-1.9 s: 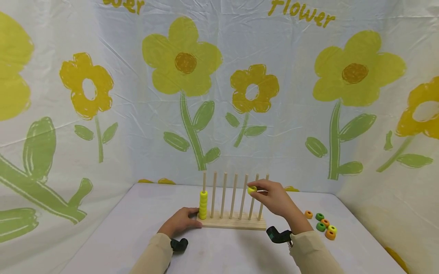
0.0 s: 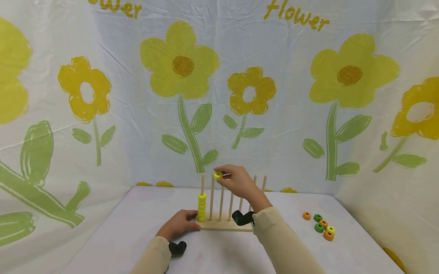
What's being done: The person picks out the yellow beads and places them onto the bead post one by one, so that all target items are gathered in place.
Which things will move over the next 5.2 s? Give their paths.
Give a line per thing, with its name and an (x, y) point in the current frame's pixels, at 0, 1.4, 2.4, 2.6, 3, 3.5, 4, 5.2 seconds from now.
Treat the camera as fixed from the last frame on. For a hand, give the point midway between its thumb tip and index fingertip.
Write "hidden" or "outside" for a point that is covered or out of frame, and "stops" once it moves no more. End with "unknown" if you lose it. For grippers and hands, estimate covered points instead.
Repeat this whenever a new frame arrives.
yellow bead: (217, 175) (204, 172) (202, 191) stops
right hand: (216, 176) (203, 172) (201, 176) (204, 177) (212, 179) (224, 182) (242, 187) (276, 198)

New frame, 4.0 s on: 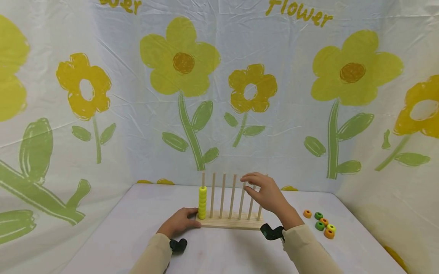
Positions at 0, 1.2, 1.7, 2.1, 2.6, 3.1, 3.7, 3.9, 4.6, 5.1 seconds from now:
right hand: (243, 186) (277, 196) (288, 202) (296, 207) (305, 213) (317, 219) (326, 223) (329, 226) (335, 233) (338, 236)

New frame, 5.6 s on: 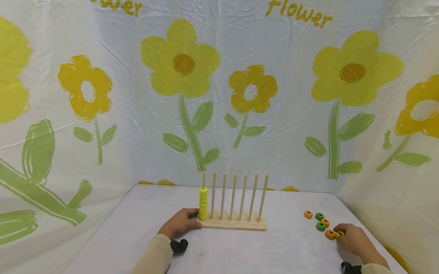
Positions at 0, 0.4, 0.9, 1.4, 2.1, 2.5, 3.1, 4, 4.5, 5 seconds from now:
yellow bead: (340, 234) (340, 231) (332, 224) (316, 218) (302, 211) (295, 208) (282, 201) (268, 199) (253, 192) (241, 184)
right hand: (339, 238) (337, 234) (328, 226) (315, 220) (301, 213) (294, 211) (282, 204) (267, 200) (251, 194) (239, 186)

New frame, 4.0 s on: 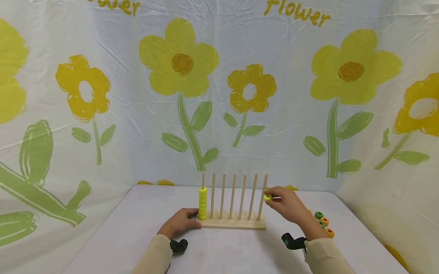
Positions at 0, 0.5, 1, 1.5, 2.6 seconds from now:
yellow bead: (268, 198) (253, 191) (240, 184) (229, 177) (214, 167)
right hand: (266, 199) (250, 193) (238, 186) (227, 178) (213, 168)

